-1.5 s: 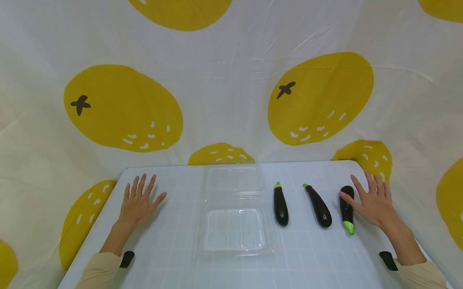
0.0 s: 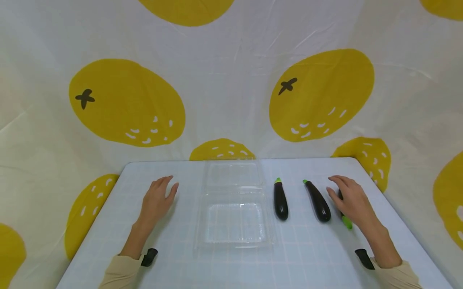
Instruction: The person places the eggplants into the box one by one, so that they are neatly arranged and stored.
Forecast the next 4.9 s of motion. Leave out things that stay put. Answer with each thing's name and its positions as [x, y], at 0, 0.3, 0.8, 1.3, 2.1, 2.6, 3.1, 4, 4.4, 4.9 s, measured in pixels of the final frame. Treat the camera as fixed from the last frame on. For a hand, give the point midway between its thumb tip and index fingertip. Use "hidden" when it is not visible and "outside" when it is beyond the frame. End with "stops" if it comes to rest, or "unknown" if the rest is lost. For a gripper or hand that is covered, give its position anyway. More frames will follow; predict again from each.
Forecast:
dark purple eggplant: [281, 201] [281, 201] [281, 201] [281, 201] [281, 201] [281, 201] [280, 200] [281, 198] [284, 192] [282, 188]
left hand: [172, 183] [179, 183] [189, 183] [197, 187] [201, 193] stops
right hand: [331, 187] [323, 187] [310, 186] [298, 187] [283, 191] [279, 193] [281, 194] [283, 198] [284, 192] [283, 188]

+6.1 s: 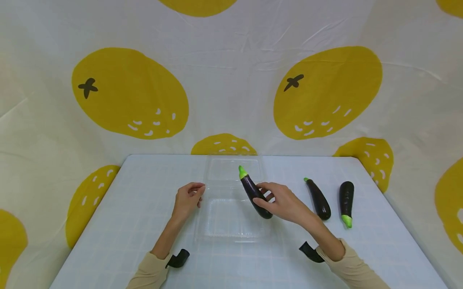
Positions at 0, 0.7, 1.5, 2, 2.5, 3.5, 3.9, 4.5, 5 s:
dark purple eggplant: [255, 194] [244, 205] [238, 220] [236, 225] stops
right hand: [254, 197] [242, 209] [238, 223] [237, 228] [235, 232] [235, 230] [236, 226] [242, 220] [251, 209]

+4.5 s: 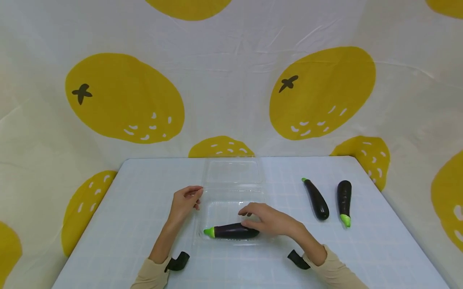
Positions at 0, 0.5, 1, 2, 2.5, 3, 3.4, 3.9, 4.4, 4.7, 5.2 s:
dark purple eggplant: [317, 199] [317, 199] [317, 199] [317, 199] [317, 199] [317, 199] [316, 199] [316, 199] [313, 196] [311, 194] [302, 191]
right hand: [240, 222] [249, 211] [264, 199] [297, 189] [309, 191] [315, 195] [315, 196] [316, 197] [315, 195] [312, 193] [304, 190]

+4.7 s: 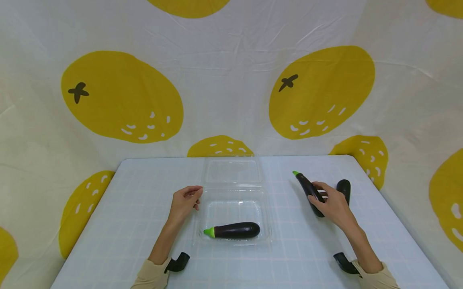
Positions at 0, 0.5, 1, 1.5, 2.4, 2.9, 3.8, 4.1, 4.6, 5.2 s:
dark purple eggplant: [311, 193] [303, 190] [291, 190] [277, 188] [251, 193] [241, 200] [233, 210] [232, 214] [233, 218] [234, 218]
right hand: [312, 192] [304, 190] [292, 188] [276, 188] [250, 195] [240, 202] [234, 212] [232, 215] [231, 219] [236, 215]

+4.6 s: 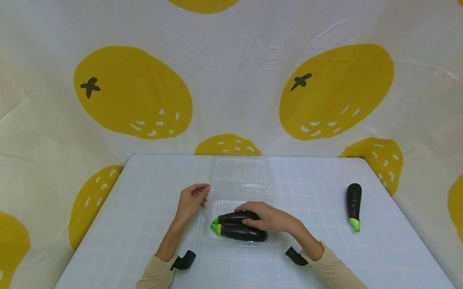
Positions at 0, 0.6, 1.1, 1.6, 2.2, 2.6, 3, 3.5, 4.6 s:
right hand: [238, 219] [243, 216] [251, 210] [263, 202] [283, 196] [300, 192] [313, 190] [329, 192] [353, 205]

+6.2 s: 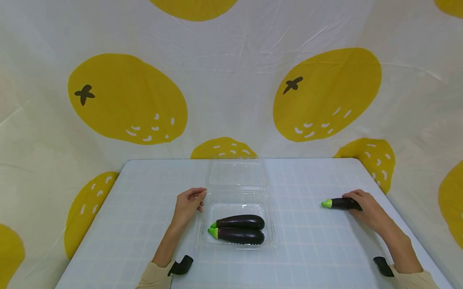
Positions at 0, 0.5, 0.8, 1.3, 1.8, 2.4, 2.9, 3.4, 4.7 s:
dark purple eggplant: [346, 204] [346, 204] [345, 203] [342, 201] [336, 201] [327, 201] [316, 198] [304, 194] [254, 197]
right hand: [348, 207] [349, 208] [347, 207] [344, 205] [337, 203] [326, 201] [315, 200] [302, 197] [252, 202]

